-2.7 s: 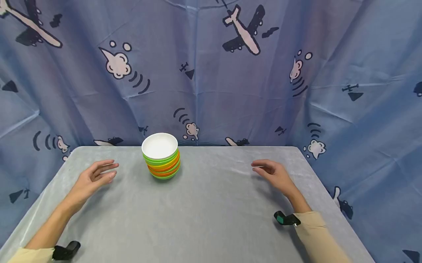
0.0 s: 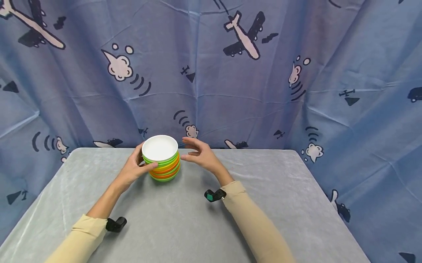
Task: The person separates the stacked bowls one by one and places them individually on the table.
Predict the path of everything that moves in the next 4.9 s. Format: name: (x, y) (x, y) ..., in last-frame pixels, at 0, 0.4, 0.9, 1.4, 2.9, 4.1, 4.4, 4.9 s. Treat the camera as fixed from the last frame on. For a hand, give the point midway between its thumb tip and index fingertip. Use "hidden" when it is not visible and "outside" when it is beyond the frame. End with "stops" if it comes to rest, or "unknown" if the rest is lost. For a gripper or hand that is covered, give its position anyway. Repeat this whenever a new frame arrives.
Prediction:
white bowl: (160, 148) (160, 148) (160, 148) (160, 147) (207, 144) (213, 155) stops
right hand: (190, 147) (180, 146) (174, 147) (174, 146) (219, 144) (224, 155) (224, 156) (231, 153)

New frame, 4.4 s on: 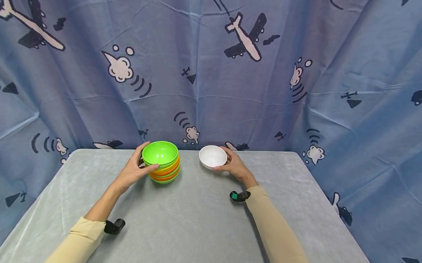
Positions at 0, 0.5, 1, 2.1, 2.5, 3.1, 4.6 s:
green bowl: (160, 153) (160, 153) (160, 153) (160, 153) (160, 153) (162, 155) (171, 146)
right hand: (225, 157) (232, 154) (234, 146) (199, 147) (194, 146) (179, 151) (183, 142)

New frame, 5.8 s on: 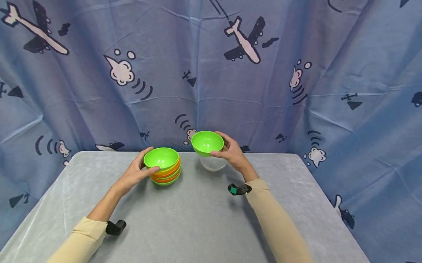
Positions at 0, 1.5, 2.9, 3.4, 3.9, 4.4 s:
green bowl: (207, 143) (246, 157) (242, 160) stops
right hand: (221, 142) (259, 155) (255, 160) (262, 152) (264, 146) (250, 144)

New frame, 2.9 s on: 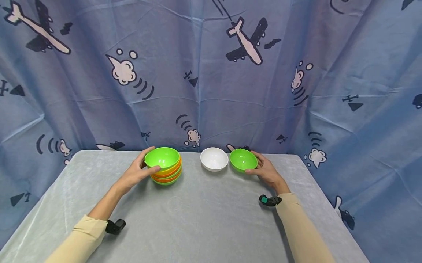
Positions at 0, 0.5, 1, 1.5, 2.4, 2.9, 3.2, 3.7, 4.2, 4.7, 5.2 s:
right hand: (255, 160) (263, 153) (264, 147) (251, 144) (219, 145) (201, 151) (191, 153) (180, 157) (176, 157) stops

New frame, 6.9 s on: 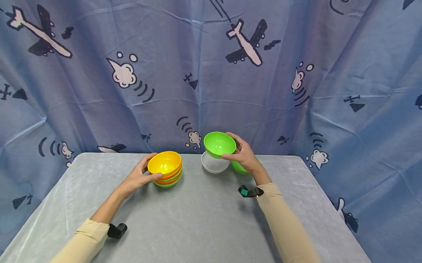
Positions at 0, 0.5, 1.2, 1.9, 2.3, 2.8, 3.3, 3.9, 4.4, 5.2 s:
green bowl: (220, 145) (239, 148) (270, 153) (277, 162) (275, 164) stops
right hand: (232, 144) (250, 147) (281, 154) (288, 162) (286, 164) (284, 164) (285, 165) (290, 156) (287, 147) (257, 144)

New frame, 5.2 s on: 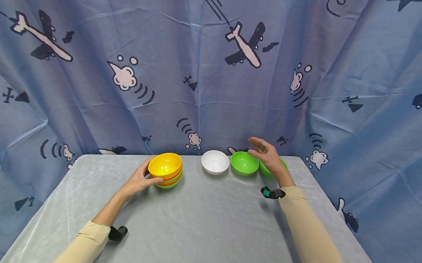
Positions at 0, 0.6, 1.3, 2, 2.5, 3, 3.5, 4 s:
right hand: (256, 145) (236, 146) (213, 150) (194, 157) (181, 161) (178, 163) (178, 161) (180, 155)

